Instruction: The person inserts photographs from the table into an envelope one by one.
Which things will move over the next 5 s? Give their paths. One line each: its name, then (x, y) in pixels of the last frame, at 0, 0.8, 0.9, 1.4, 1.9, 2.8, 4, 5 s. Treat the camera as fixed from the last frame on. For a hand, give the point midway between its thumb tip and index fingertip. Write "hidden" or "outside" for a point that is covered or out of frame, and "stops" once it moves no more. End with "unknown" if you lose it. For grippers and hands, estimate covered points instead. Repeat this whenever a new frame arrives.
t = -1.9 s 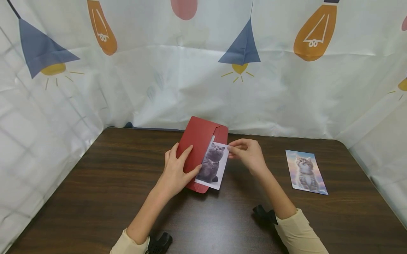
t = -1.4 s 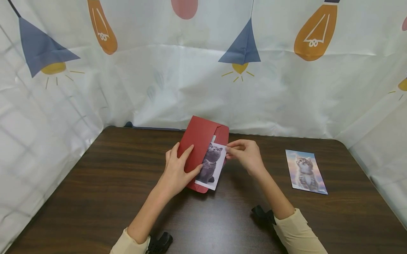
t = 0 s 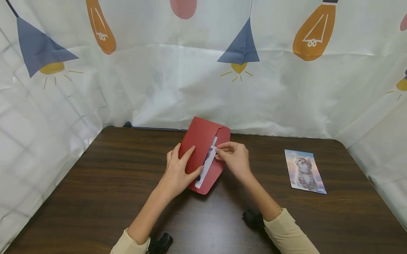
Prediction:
right hand: (210, 149) (209, 150) (209, 150) (209, 149) (215, 145) (234, 135) (258, 131) (280, 132)

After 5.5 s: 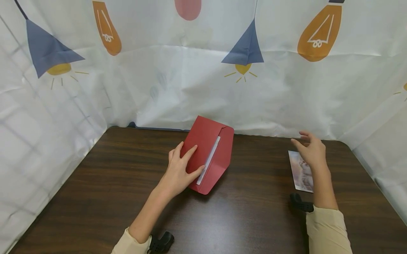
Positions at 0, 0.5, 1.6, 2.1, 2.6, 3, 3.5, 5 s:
right hand: (293, 135) (300, 138) (311, 150) (314, 156) (314, 159) (314, 158) (315, 157) (312, 155)

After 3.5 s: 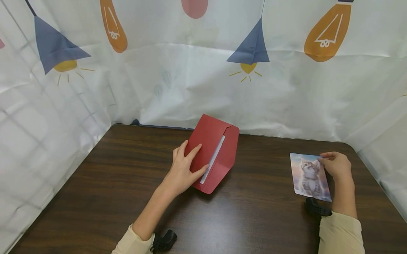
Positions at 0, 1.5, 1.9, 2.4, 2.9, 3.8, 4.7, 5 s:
kitten photo with pastel background: (310, 177) (307, 176) (306, 176) (303, 173) (295, 169) (285, 165) (277, 163) (274, 162)
right hand: (320, 159) (317, 156) (315, 155) (313, 152) (309, 150) (301, 147) (294, 145) (292, 144)

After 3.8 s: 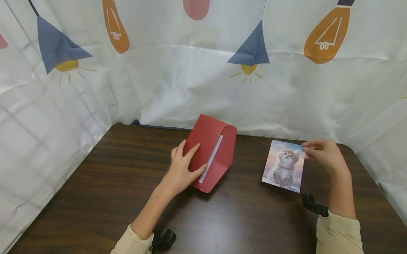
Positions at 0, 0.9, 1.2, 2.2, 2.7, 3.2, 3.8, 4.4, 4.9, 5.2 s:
kitten photo with pastel background: (284, 166) (277, 163) (274, 163) (264, 162) (258, 162) (253, 164) (246, 166) (242, 167) (239, 169) (235, 171)
right hand: (300, 148) (294, 146) (292, 145) (281, 143) (275, 143) (267, 144) (260, 145) (255, 146) (252, 148) (247, 149)

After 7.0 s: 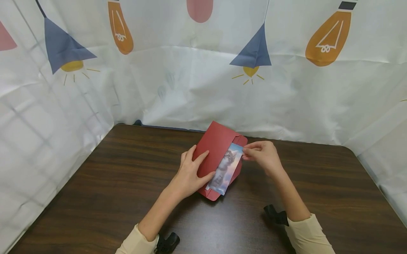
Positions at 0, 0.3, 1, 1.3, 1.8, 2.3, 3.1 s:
red envelope: (218, 159) (218, 159) (220, 161) (221, 162) (221, 163) (222, 165) (221, 168)

